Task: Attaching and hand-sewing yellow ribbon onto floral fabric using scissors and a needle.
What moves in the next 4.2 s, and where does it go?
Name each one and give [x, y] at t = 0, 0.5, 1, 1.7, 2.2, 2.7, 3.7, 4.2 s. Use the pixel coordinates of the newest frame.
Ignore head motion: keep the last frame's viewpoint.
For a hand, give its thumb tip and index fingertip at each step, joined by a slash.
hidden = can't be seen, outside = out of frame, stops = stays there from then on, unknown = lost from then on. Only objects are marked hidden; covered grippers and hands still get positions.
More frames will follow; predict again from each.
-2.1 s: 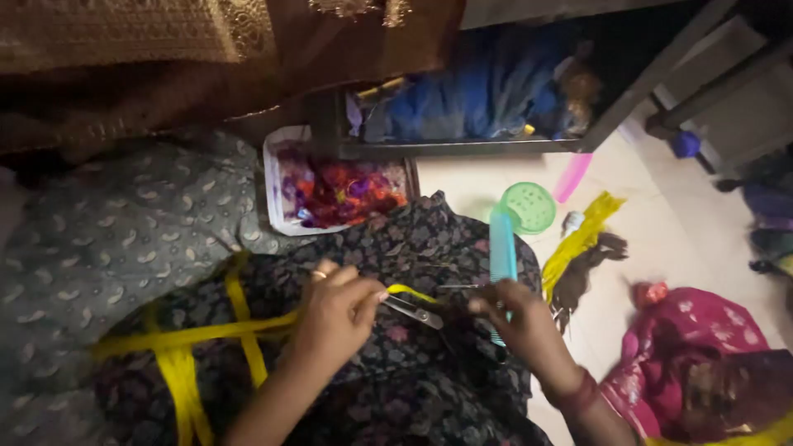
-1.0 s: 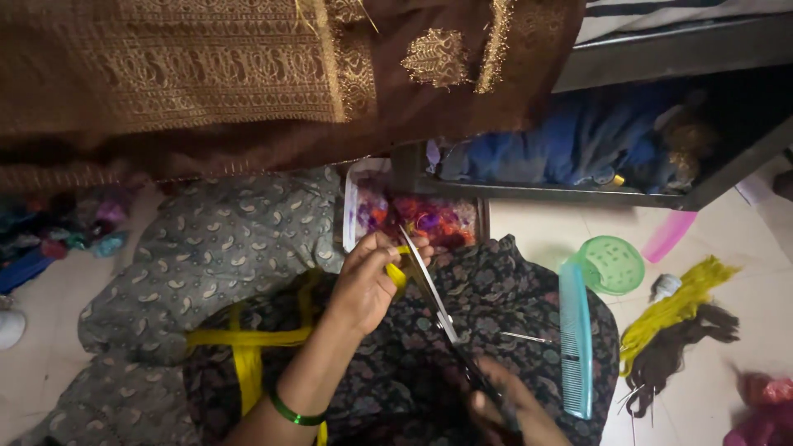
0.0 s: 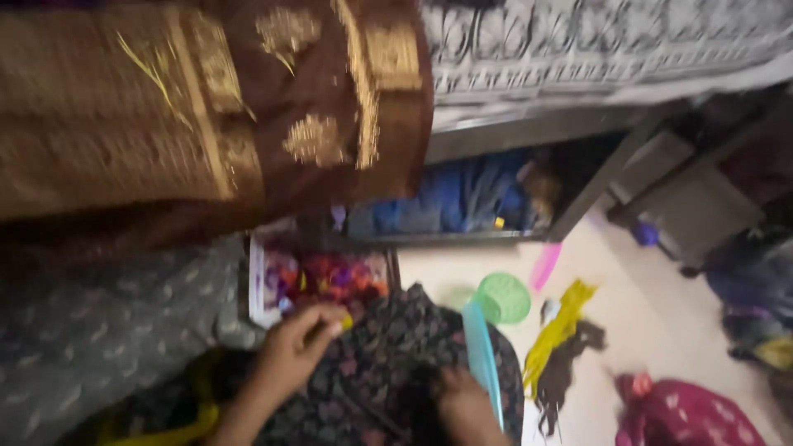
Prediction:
yellow ribbon strand: [174, 435] [203, 416] [195, 419] [170, 434] [174, 438] [165, 441] [158, 438] [165, 426]
long steel needle: hidden hidden hidden hidden [391, 357] [381, 333] hidden hidden
left hand: [336, 327]/[336, 322] [340, 341]/[340, 341] [360, 366]/[360, 367] [368, 410]/[372, 404] [368, 393]/[375, 379] [355, 366]/[356, 353] [355, 384]/[351, 392] [358, 377]/[361, 363]
right hand: [442, 397]/[441, 390] [433, 391]/[436, 379] [441, 381]/[433, 364] [384, 430]/[361, 400] [396, 388]/[393, 378] [426, 378]/[393, 339] [382, 396]/[365, 373] [384, 365]/[384, 361]

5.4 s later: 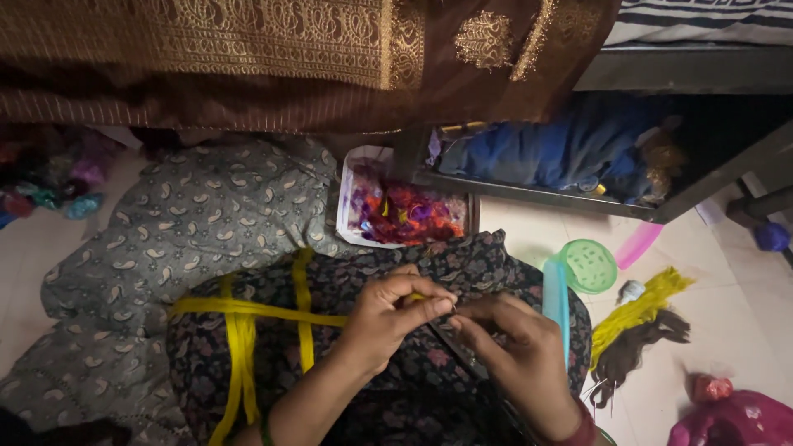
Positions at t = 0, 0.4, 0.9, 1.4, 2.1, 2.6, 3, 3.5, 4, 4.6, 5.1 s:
yellow ribbon strand: [279, 312] [276, 310] [287, 313] [289, 320] [279, 356] [556, 318] hidden [387, 377] [569, 384] [766, 275] [678, 322]
left hand: [446, 307]/[448, 301] [450, 317]/[453, 308] [457, 330]/[454, 320] [449, 324]/[445, 319] [440, 324]/[443, 318] [436, 369]/[433, 366] [230, 249]/[261, 262] [416, 295]/[426, 290] [458, 381]/[437, 389] [385, 332]/[389, 331] [383, 318]/[385, 314]
right hand: [458, 323]/[460, 315] [462, 330]/[467, 319] [467, 319]/[470, 304] [468, 329]/[464, 311] [468, 322]/[464, 315] [621, 236]/[615, 234] [442, 298]/[443, 293] [439, 338]/[422, 333] [620, 260]/[607, 253] outside [618, 336]/[618, 328]

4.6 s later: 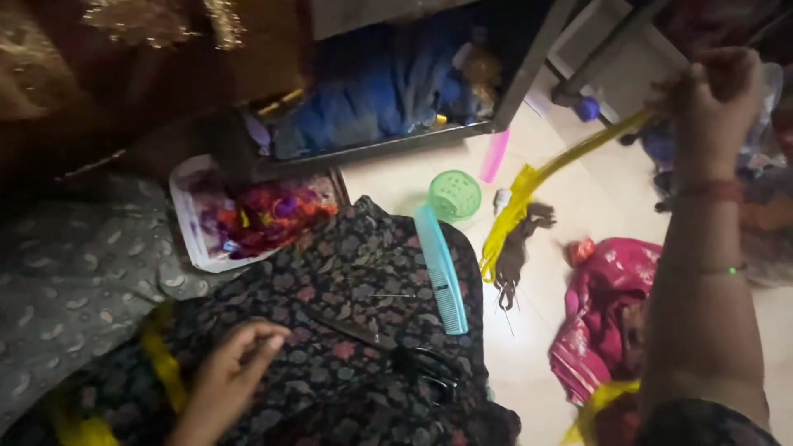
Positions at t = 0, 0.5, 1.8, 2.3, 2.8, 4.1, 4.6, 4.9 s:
yellow ribbon strand: [582, 149] [541, 215] [543, 232] stops
yellow ribbon strand: [165, 365] [165, 365] [161, 368] [203, 398] [191, 392] [173, 403] [147, 407] outside
left hand: [277, 342]/[284, 337] [269, 329]/[272, 324] unknown
right hand: [697, 75]/[704, 65] [511, 241]/[509, 235] [259, 420]/[268, 407] [278, 349]/[279, 355] [283, 337]/[286, 341] unknown

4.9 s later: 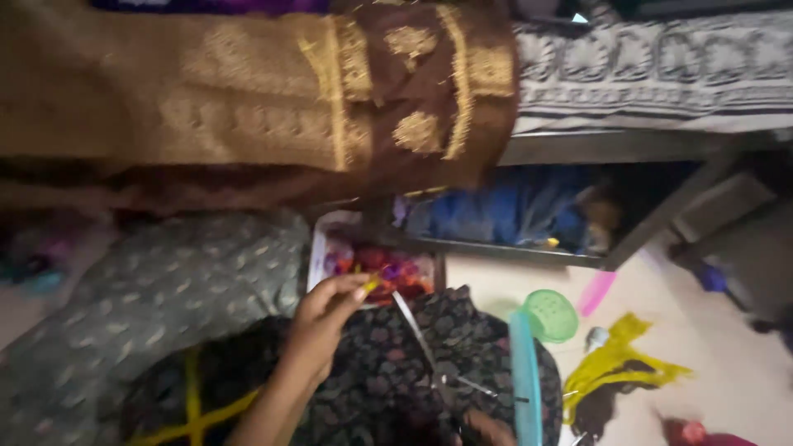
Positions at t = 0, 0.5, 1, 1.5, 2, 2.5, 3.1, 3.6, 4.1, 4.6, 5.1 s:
black-handled scissors: hidden [408, 356] [443, 419] hidden hidden hidden hidden [436, 411] stops
yellow ribbon strand: [217, 416] [208, 407] [218, 417] [264, 396] hidden hidden [250, 420] stops
long steel needle: [477, 387] [477, 387] [477, 387] [455, 366] [434, 347] [422, 364] [461, 340] [440, 352] [414, 367] [408, 373] hidden
left hand: [361, 293]/[364, 290] [360, 297]/[360, 300] [362, 302]/[358, 301] [372, 333]/[371, 331] [409, 384]/[411, 383] [410, 394]/[409, 390] [401, 348]/[400, 346] [411, 354]/[412, 348] [409, 357]/[411, 353] [413, 363]/[415, 357] [415, 372]/[417, 370]

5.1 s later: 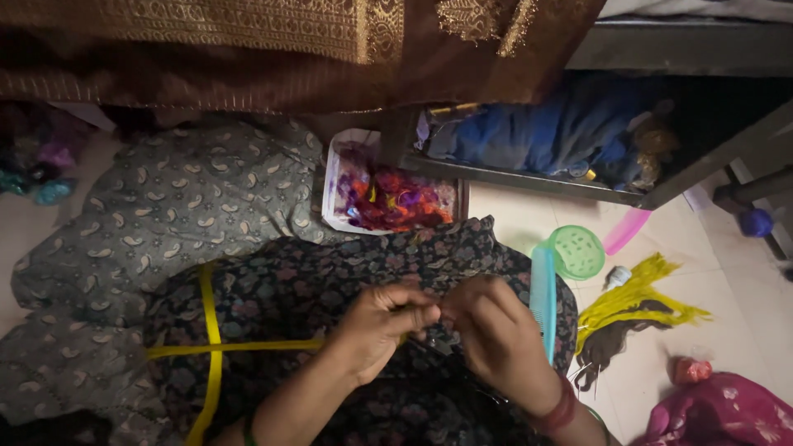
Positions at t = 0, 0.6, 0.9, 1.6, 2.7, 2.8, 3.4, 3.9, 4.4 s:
yellow ribbon strand: [260, 347] [275, 350] [294, 348] [397, 294] [595, 306] [635, 277] [642, 289] hidden hidden
green perforated plastic cup: [574, 251] [574, 251] [574, 251] [574, 251] [574, 251] [574, 251] [574, 251] [574, 251] [527, 217]
left hand: [432, 313]/[434, 310] [442, 319]/[445, 316] [441, 323]/[441, 317] [362, 273]/[378, 282] [444, 350]/[442, 351] [425, 332]/[425, 333] [141, 349]/[142, 342] [171, 351]/[167, 333] [198, 351]/[192, 342]
right hand: [456, 313]/[451, 304] [465, 298]/[450, 292] [521, 267]/[517, 262] [437, 287]/[434, 278] outside outside [606, 311]/[607, 308] [590, 231]/[592, 230] [538, 229]/[531, 192]

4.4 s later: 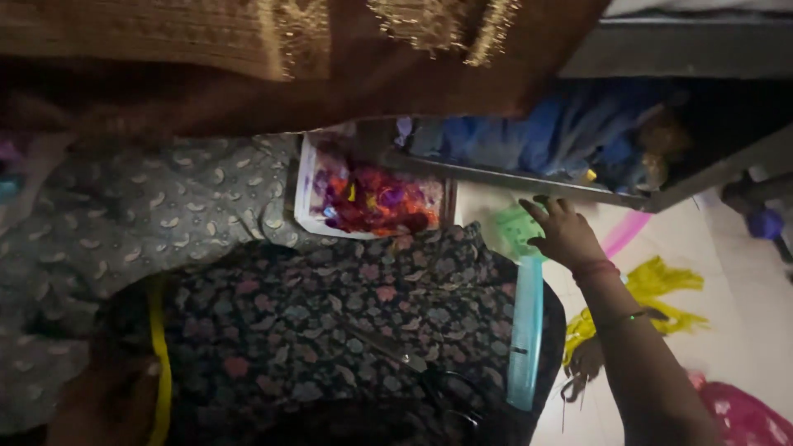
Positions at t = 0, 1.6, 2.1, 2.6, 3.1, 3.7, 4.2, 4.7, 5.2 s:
yellow ribbon strand: [164, 372] [164, 372] [164, 372] [164, 372] [179, 366] [168, 382] [258, 398] [298, 372] [392, 371]
green perforated plastic cup: [520, 230] [560, 284] [563, 283] [580, 308] stops
left hand: [154, 371]/[148, 360] [194, 317]/[193, 305] [193, 323]/[195, 311] [144, 384]/[137, 378] [195, 396]/[174, 401] [261, 437]/[271, 435] unknown
right hand: [531, 240]/[526, 200] [537, 292]/[537, 276] [572, 271]/[572, 268] [605, 308]/[605, 274] [483, 329]/[474, 306] outside/[210, 439] [370, 376]/[367, 384] [375, 355]/[372, 362] [411, 370]/[407, 374]

